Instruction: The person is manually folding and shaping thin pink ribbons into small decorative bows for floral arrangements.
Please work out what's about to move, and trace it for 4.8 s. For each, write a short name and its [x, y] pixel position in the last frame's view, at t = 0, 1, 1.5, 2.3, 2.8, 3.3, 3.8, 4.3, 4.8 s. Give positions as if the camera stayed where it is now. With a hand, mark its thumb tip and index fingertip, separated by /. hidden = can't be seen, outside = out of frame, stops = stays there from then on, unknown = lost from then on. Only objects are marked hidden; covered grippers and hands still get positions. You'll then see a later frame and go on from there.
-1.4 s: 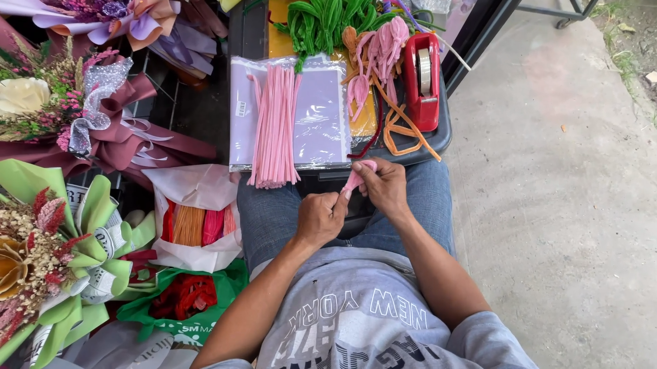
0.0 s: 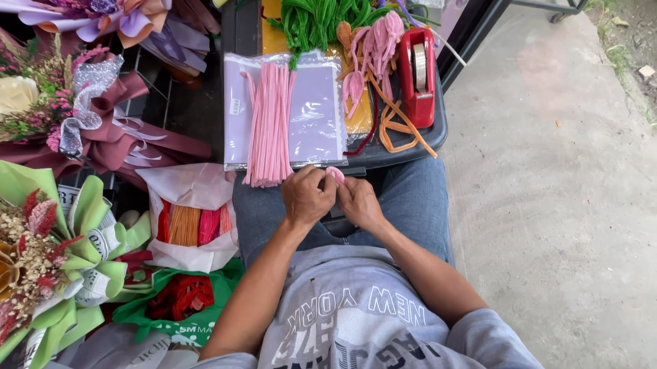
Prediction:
pink pipe-cleaner petal: [335, 175] [332, 191] [330, 186] [333, 186] stops
left hand: [329, 174]/[326, 183] [332, 163]/[345, 171] [327, 160]/[324, 175] [330, 166]/[329, 176] [329, 173]/[327, 180] [330, 174]/[329, 183] [331, 177]/[331, 184] [333, 175]/[335, 183] [333, 172]/[332, 178]
right hand: [338, 180]/[339, 196] [332, 183]/[325, 201] [329, 188]/[324, 192] [336, 183]/[332, 183] [339, 184]/[337, 187] [334, 189]/[334, 192] [339, 186]/[342, 189] [341, 185]/[343, 189] [333, 195]/[338, 190]

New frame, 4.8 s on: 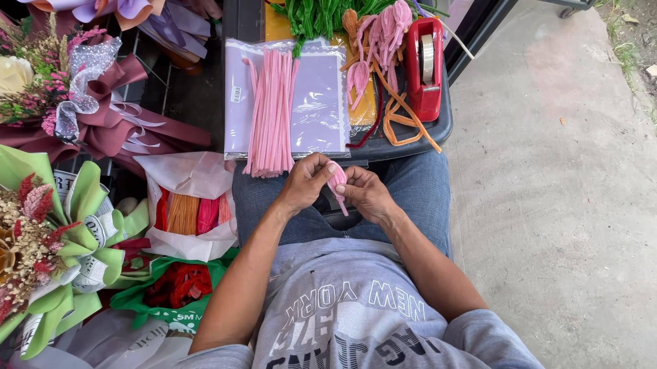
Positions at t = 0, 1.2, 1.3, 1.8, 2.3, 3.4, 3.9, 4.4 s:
pink pipe-cleaner petal: [337, 180] [339, 181] [339, 179] [333, 176] [332, 165] [329, 171] stops
left hand: [335, 163]/[335, 170] [340, 167]/[338, 173] [340, 166]/[338, 173] [329, 158]/[328, 168] [319, 147]/[320, 159] [323, 155]/[335, 153] [321, 154]/[331, 160] [327, 150]/[320, 163]
right hand: [335, 187]/[340, 182] [335, 184]/[340, 185] [332, 186]/[340, 184] [331, 190]/[334, 193] [334, 179]/[327, 184] [335, 181]/[330, 197] [330, 185]/[327, 197] [328, 193]/[324, 204]

